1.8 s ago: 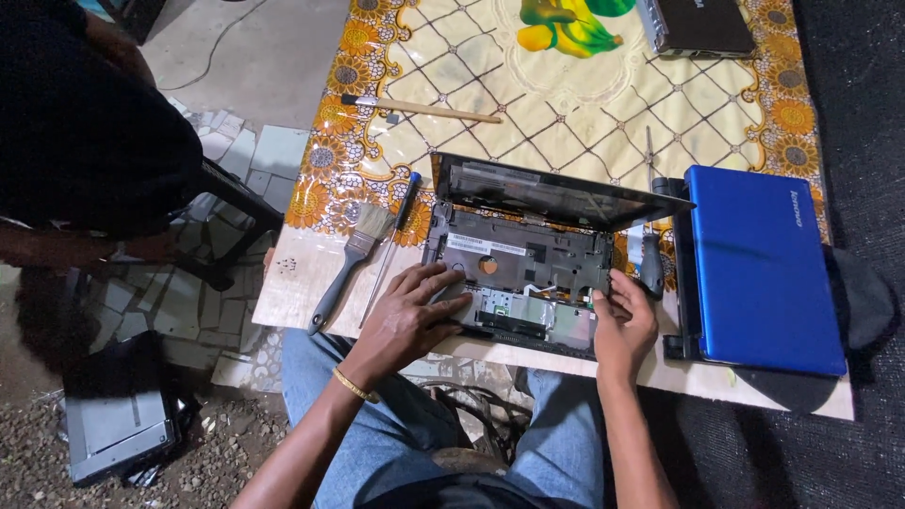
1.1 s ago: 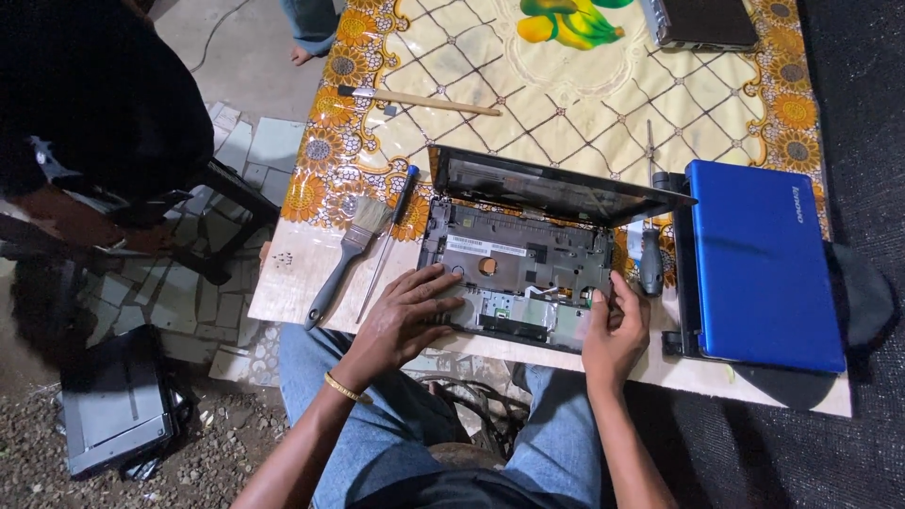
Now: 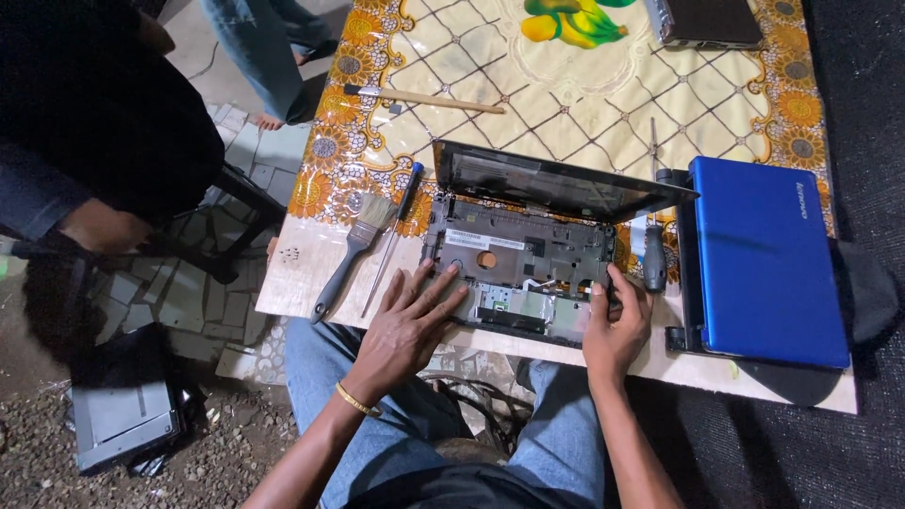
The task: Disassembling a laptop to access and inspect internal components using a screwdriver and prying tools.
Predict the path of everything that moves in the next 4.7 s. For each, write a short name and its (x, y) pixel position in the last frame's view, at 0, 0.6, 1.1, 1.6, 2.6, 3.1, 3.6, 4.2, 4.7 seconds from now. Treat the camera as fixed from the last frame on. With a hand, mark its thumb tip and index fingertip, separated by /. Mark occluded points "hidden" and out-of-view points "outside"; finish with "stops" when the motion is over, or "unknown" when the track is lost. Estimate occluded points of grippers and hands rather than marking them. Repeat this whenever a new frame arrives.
black palm rest cover with touchpad: (515, 271) (518, 277) (470, 307) (486, 357) (518, 269) (518, 271) (525, 277) (532, 256) (521, 272)
left hand: (452, 324)/(473, 288) (457, 321)/(471, 314) (403, 402)/(405, 385) (408, 374)/(380, 399) (459, 291)/(433, 305) (448, 306)/(431, 271) (446, 321)/(441, 278) (452, 275)/(442, 243) (432, 305)/(436, 267)
right hand: (597, 289)/(611, 270) (676, 295)/(651, 272) (535, 375)/(543, 338) (618, 307)/(609, 284) (616, 316)/(620, 300) (608, 313)/(615, 291) (615, 324)/(624, 293) (641, 295)/(638, 275) (614, 315)/(623, 289)

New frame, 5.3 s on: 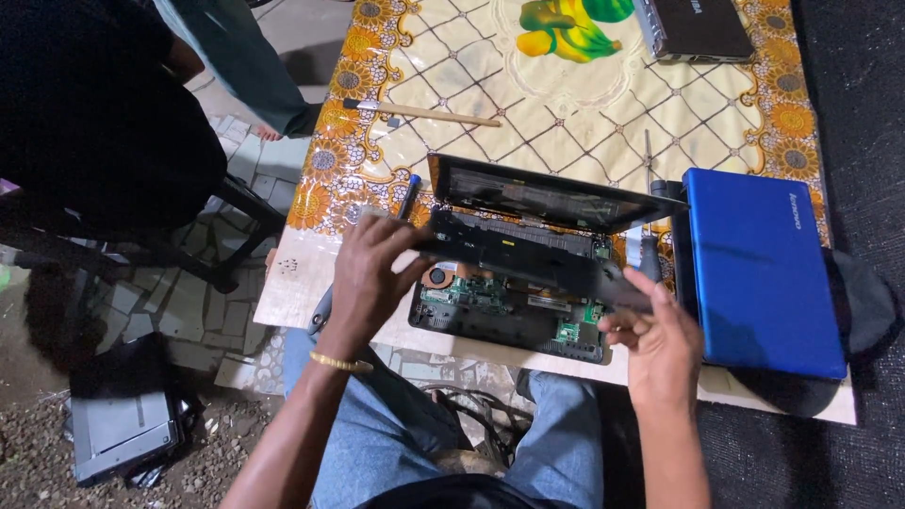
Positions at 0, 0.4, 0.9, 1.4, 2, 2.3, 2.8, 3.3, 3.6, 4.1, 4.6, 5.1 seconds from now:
black palm rest cover with touchpad: (526, 262) (533, 225) (540, 228) (555, 227) (537, 230) (535, 224) (535, 228) (533, 230) (540, 240) (529, 237) (538, 229) (485, 257)
left hand: (434, 255)/(433, 239) (437, 204)/(423, 194) (444, 217)/(419, 206) (457, 255)/(446, 224) (465, 263)/(451, 223) (464, 263)/(452, 222) (462, 260)/(457, 224) (461, 261)/(457, 229) (461, 259)/(459, 228) (462, 263)/(458, 231) (462, 258)/(458, 229) (464, 275)/(458, 247)
right hand: (661, 291)/(637, 271) (682, 240)/(639, 233) (690, 229)/(649, 230) (721, 239)/(673, 240) (685, 240)/(643, 242) (685, 237)/(643, 237) (681, 243)/(642, 242) (679, 266)/(640, 256) (675, 287)/(632, 282) (669, 281)/(634, 271) (671, 274)/(640, 259) (584, 319)/(580, 309)

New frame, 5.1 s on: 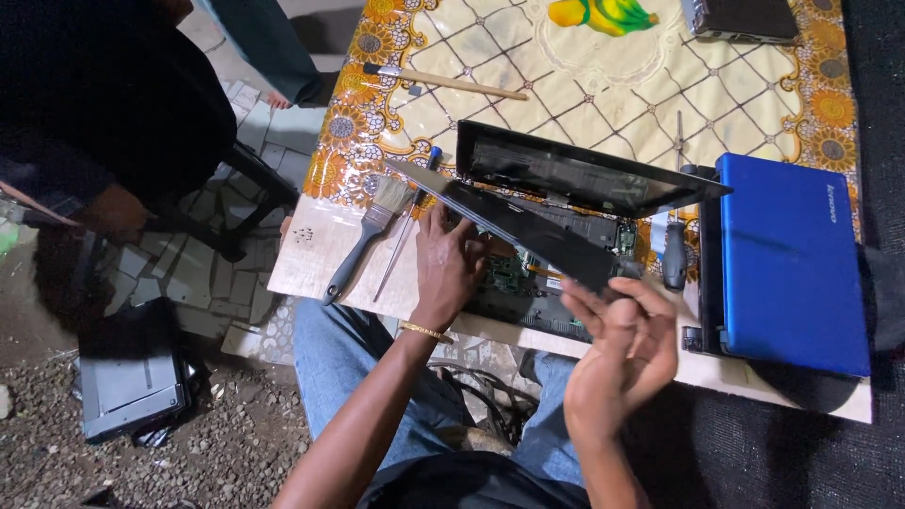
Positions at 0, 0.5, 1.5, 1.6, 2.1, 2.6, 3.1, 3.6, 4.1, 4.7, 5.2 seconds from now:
black palm rest cover with touchpad: (516, 233) (564, 193) (550, 255) (550, 253) (550, 251) (541, 258) (534, 265) stops
left hand: (483, 253)/(479, 224) (479, 241)/(479, 202) (448, 262)/(469, 232) (449, 266)/(473, 243) (444, 254)/(466, 230) (442, 274)/(462, 249) (427, 288)/(458, 258) (443, 281)/(450, 255) (440, 275)/(444, 256) (468, 216)/(446, 208) (458, 207)/(448, 197)
right hand: (619, 302)/(615, 292) (716, 218)/(687, 230) (678, 305)/(667, 269) (672, 306)/(668, 270) (672, 307)/(658, 277) (655, 328)/(640, 319) (614, 335)/(633, 304) (603, 331)/(625, 300) (558, 250)/(566, 239) (478, 196)/(479, 192) (479, 193)/(479, 191)

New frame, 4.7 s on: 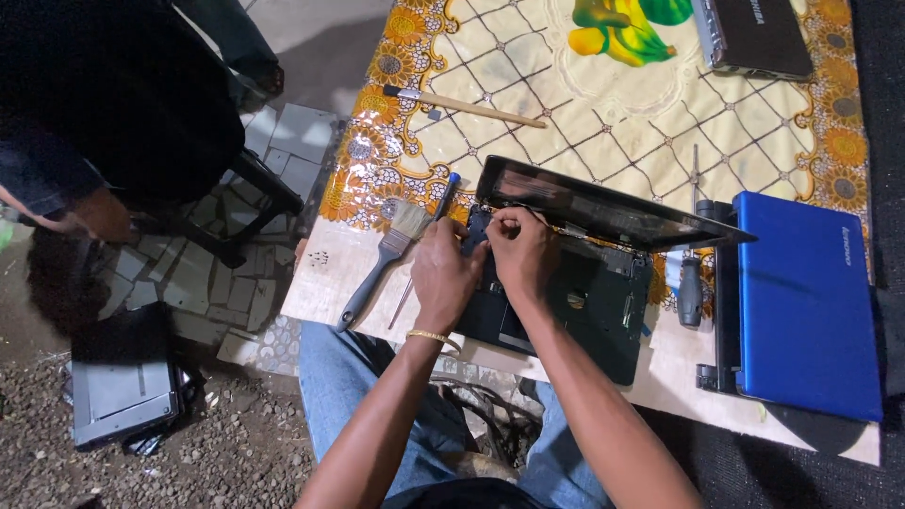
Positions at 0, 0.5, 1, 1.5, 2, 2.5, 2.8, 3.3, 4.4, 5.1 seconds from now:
left hand: (484, 246)/(462, 237) (474, 237)/(464, 226) (471, 233)/(479, 218) (469, 246)/(477, 211) (493, 329)/(483, 277) (492, 322)/(478, 270) (495, 321)/(480, 272) (498, 318)/(492, 274) (498, 313)/(478, 266) (491, 304)/(479, 258)
right hand: (494, 225)/(494, 221) (496, 224)/(495, 221) (501, 230)/(494, 215) (536, 256)/(537, 241) (608, 346)/(639, 317) (600, 353)/(629, 317) (614, 293)/(643, 264) (612, 290)/(635, 263) (634, 286)/(654, 270) (630, 283)/(651, 271)

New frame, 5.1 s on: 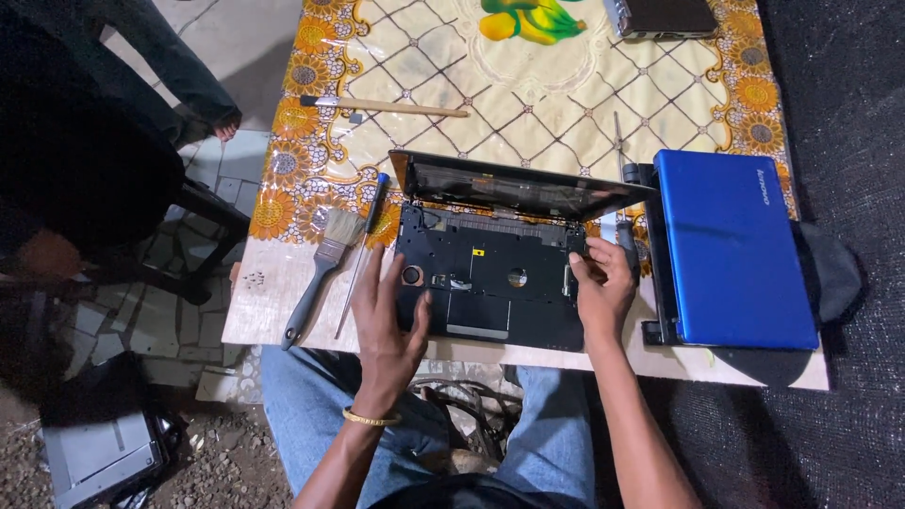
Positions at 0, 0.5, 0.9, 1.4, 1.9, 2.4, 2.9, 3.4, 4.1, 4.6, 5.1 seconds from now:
black ASUS laptop: (498, 229) (498, 236) (493, 249) (498, 273) (491, 278) (492, 277) (486, 284) (489, 300) (785, 273) (764, 268) (746, 264)
black palm rest cover with touchpad: (488, 277) (487, 285) (482, 290) (479, 339) hidden hidden hidden hidden hidden hidden hidden
left hand: (425, 297)/(403, 252) (448, 198)/(446, 150) (422, 218)/(437, 193) (402, 319)/(420, 305) (408, 345)/(420, 326) (405, 352)/(426, 328) (406, 338)/(377, 295) (392, 341)/(361, 299) (394, 331)/(380, 307) (394, 331)/(382, 309) (393, 328)/(387, 310)
right hand: (571, 255)/(590, 240) (577, 259)/(588, 241) (598, 288)/(603, 268) (630, 317)/(612, 302) (578, 341)/(589, 324) (573, 342)/(591, 322) (539, 328)/(560, 315) (544, 353)/(563, 320) (831, 351)/(798, 358) unknown

